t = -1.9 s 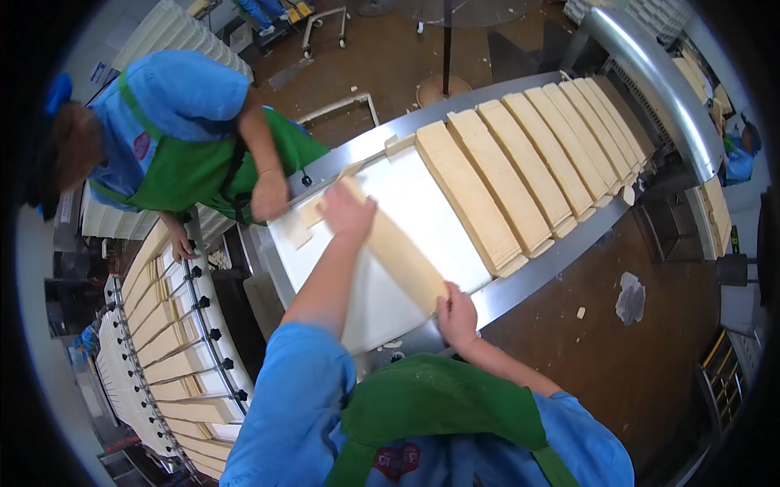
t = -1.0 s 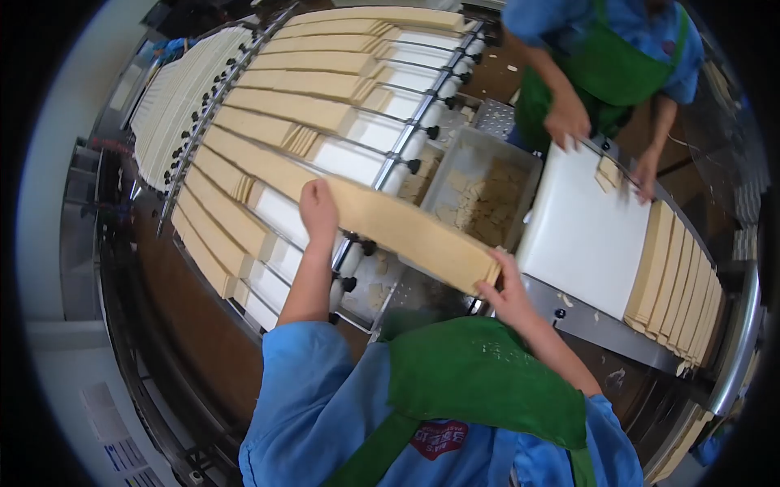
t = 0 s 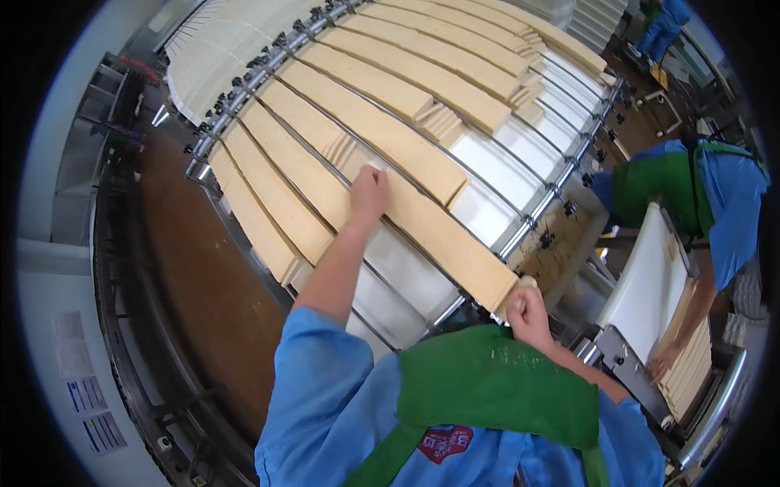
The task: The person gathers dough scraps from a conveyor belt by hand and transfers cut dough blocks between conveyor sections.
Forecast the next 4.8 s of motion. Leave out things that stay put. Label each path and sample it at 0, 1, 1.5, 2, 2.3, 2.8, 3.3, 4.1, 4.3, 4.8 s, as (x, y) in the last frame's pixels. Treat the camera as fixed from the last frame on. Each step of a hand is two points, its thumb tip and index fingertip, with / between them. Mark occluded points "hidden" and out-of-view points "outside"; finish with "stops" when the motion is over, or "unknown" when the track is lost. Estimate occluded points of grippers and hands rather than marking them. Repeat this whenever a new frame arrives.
long stack of dough slices: (441, 239) (425, 178) (425, 178) (425, 178) (425, 178) (425, 178) (425, 178) hidden hidden hidden
long stack of dough slices: (678, 339) (678, 339) (678, 339) (678, 339) (667, 326) (658, 320) (636, 305) (525, 186) (519, 180) (506, 168)
dough end scrap: (517, 296) (545, 303) hidden hidden hidden hidden hidden hidden hidden hidden
dough end scrap: hidden hidden hidden hidden hidden hidden hidden (594, 229) (586, 223) (568, 208)
left hand: (382, 168)/(377, 175) (504, 230)/(505, 227) (629, 293)/(627, 291) (667, 315)/(666, 311) (693, 307)/(700, 297) (686, 293)/(692, 270) (647, 281)/(640, 257) (463, 122)/(452, 125) (457, 120)/(446, 119) (447, 118)/(427, 106)
right hand: (510, 302)/(513, 295) (554, 307)/(546, 305) (642, 373)/(642, 371) (657, 370)/(660, 373) (657, 368)/(661, 373) (652, 363)/(659, 361) (644, 349)/(662, 331) (593, 232)/(600, 213) (584, 220)/(592, 204) (567, 206)/(575, 190)

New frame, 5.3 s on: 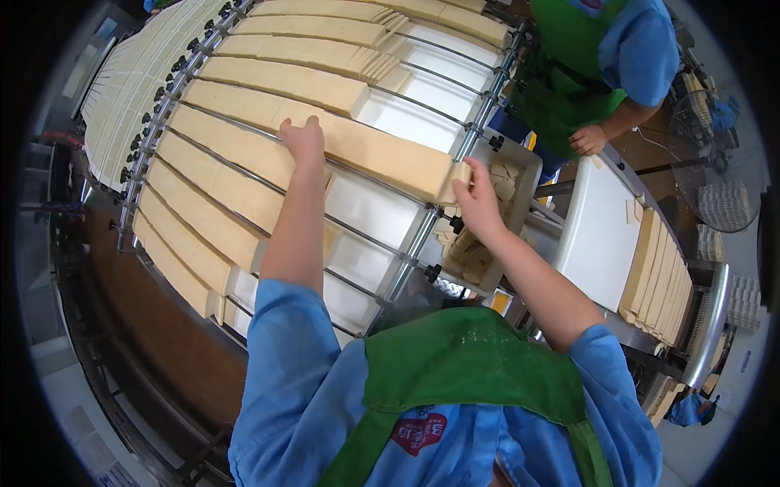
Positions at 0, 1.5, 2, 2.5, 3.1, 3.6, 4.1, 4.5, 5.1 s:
long stack of dough slices: (380, 152) (340, 137) stops
long stack of dough slices: (641, 262) (641, 262) (615, 257) (587, 248) (520, 241) (423, 231) (380, 212) (328, 195) (328, 195)
short block of dough slices: hidden hidden hidden hidden hidden hidden (436, 244) (419, 266) (347, 259)
dough end scrap: hidden hidden hidden hidden hidden (527, 280) (478, 260) (463, 287) (382, 274)
left hand: (313, 118)/(288, 120) (616, 234)/(614, 227) (649, 231)/(653, 211) (595, 212)/(580, 191) (467, 180)/(449, 173) (345, 186)/(332, 189) (415, 249)/(397, 224) (387, 266)/(376, 244) (348, 270)/(327, 251)
right hand: (455, 183)/(462, 162) (623, 306)/(625, 303) (621, 303)/(625, 300) (616, 301)/(624, 280) (581, 290)/(588, 263) (522, 283)/(531, 252) (473, 264)/(481, 233) (454, 292)/(459, 272) (381, 284)/(376, 274)

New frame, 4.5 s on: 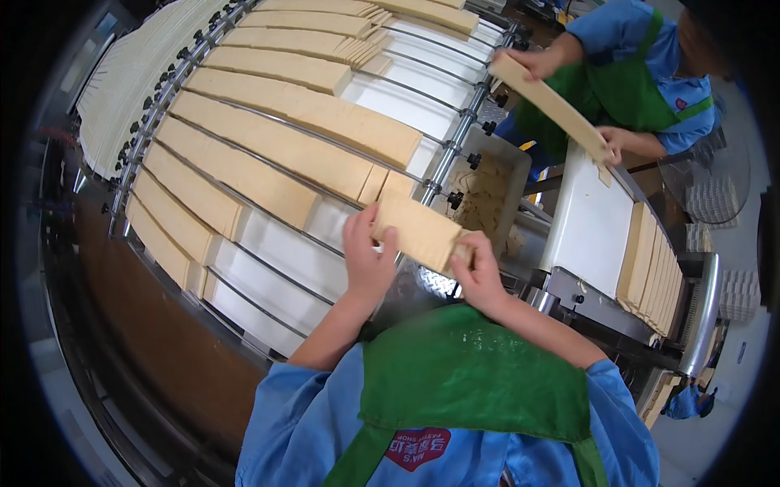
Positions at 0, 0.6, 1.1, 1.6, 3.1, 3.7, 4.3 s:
long stack of dough slices: (636, 253) (636, 253) (636, 253) (636, 253) (596, 239) (498, 256) (323, 293)
short block of dough slices: (418, 231) (346, 228) (336, 221) (336, 221) hidden hidden hidden
dough end scrap: (462, 253) (380, 245) (517, 222) hidden hidden hidden hidden
dough end scrap: hidden hidden hidden hidden hidden (554, 276) (406, 320)
left hand: (388, 229)/(377, 209) (347, 239)/(327, 219) (405, 199)/(408, 174) (509, 192)/(509, 180) (583, 202)/(565, 185) (395, 195)/(372, 193) (248, 231)/(247, 233)
right hand: (453, 259)/(457, 238) (380, 254)/(374, 246) (515, 259)/(507, 252) (604, 302)/(609, 299) (605, 286)/(612, 261) (545, 287)/(549, 256) (407, 325)/(403, 314)

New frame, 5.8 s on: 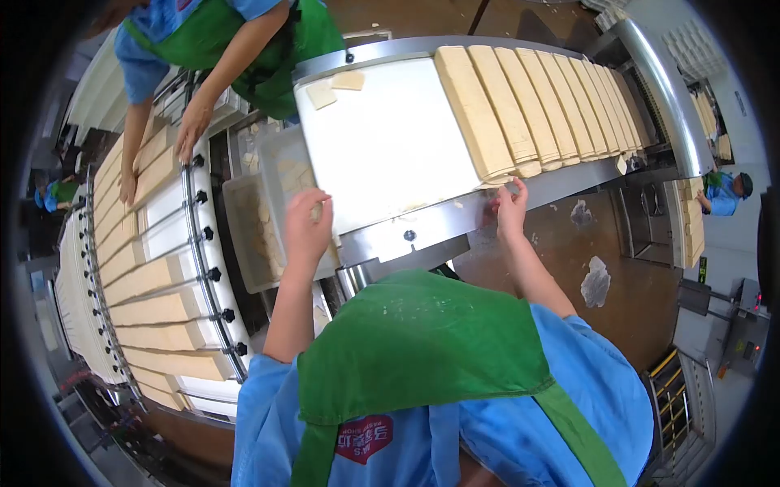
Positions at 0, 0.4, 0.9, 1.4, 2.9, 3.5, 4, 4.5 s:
long stack of dough slices: (473, 112) (473, 112) (472, 124) (389, 151) (227, 411) (215, 406) (198, 405) (198, 405)
dough end scrap: hidden hidden hidden hidden (253, 422) (236, 415) (235, 404) hidden
left hand: (327, 204)/(324, 200) (416, 124)/(413, 121) (469, 72)/(452, 46) (344, 122)/(309, 124) (184, 403)/(192, 405) (180, 402)/(179, 405) (195, 406)/(195, 406) (202, 370)/(204, 369)
right hand: (498, 186)/(507, 179) (493, 171)/(508, 164) (486, 175)/(507, 161) (449, 182)/(454, 153) (253, 427)/(247, 414) (232, 414)/(233, 409) (227, 396)/(232, 397) (328, 315)/(328, 311)

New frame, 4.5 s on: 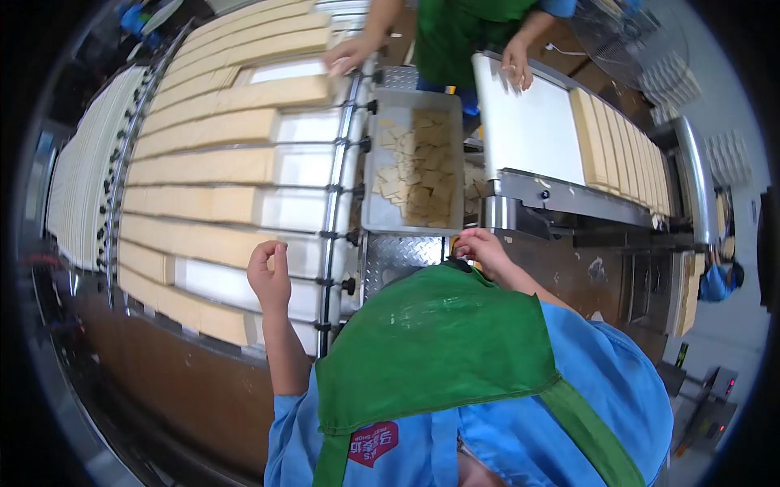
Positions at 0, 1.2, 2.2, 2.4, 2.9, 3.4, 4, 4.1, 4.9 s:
long stack of dough slices: (589, 136) (589, 136) (523, 136) (511, 131) (327, 209) (247, 290) (191, 281) (197, 232) (197, 232)
dough end scrap: hidden hidden hidden hidden hidden (313, 303) (242, 292) (246, 291) hidden
thin dough scrap: hidden hidden hidden hidden hidden hidden (157, 278) (173, 273) (410, 186)
left hand: (279, 246)/(282, 247) (565, 107)/(564, 103) (510, 100)/(481, 86) (493, 98)/(462, 86) (216, 208)/(220, 208) (188, 270)/(190, 271) (153, 281)/(153, 279) (167, 279)/(165, 274) (407, 183)/(405, 179)
right hand: (464, 236)/(461, 234) (586, 179)/(597, 180) (568, 172)/(569, 149) (555, 167)/(559, 141) (424, 208)/(409, 179) (315, 308)/(301, 287) (252, 300)/(245, 297) (258, 296)/(252, 293) (485, 208)/(479, 205)

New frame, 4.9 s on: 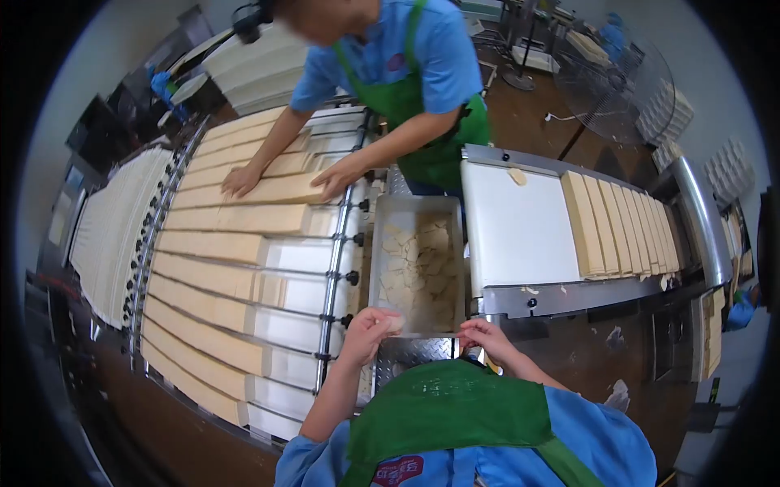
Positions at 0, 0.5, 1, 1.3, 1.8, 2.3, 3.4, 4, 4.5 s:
long stack of dough slices: (583, 223) (583, 223) (583, 223) (562, 237) (521, 239) (490, 254) (303, 252) (281, 250) (281, 250)
short block of dough slices: hidden hidden hidden hidden hidden hidden (338, 252) (292, 293) (277, 291)
left hand: (386, 321)/(385, 317) (476, 263)/(471, 260) (558, 201)/(557, 191) (579, 196)/(571, 175) (518, 194)/(494, 176) (459, 236)/(433, 229) (324, 255)/(314, 248) (279, 285)/(275, 290) (273, 296)/(258, 291)
right hand: (468, 330)/(464, 326) (586, 283)/(591, 282) (582, 271)/(591, 270) (582, 273)/(592, 269) (567, 265)/(570, 253) (541, 268)/(544, 236) (362, 252)/(361, 231) (313, 300)/(310, 297) (298, 300)/(295, 293)

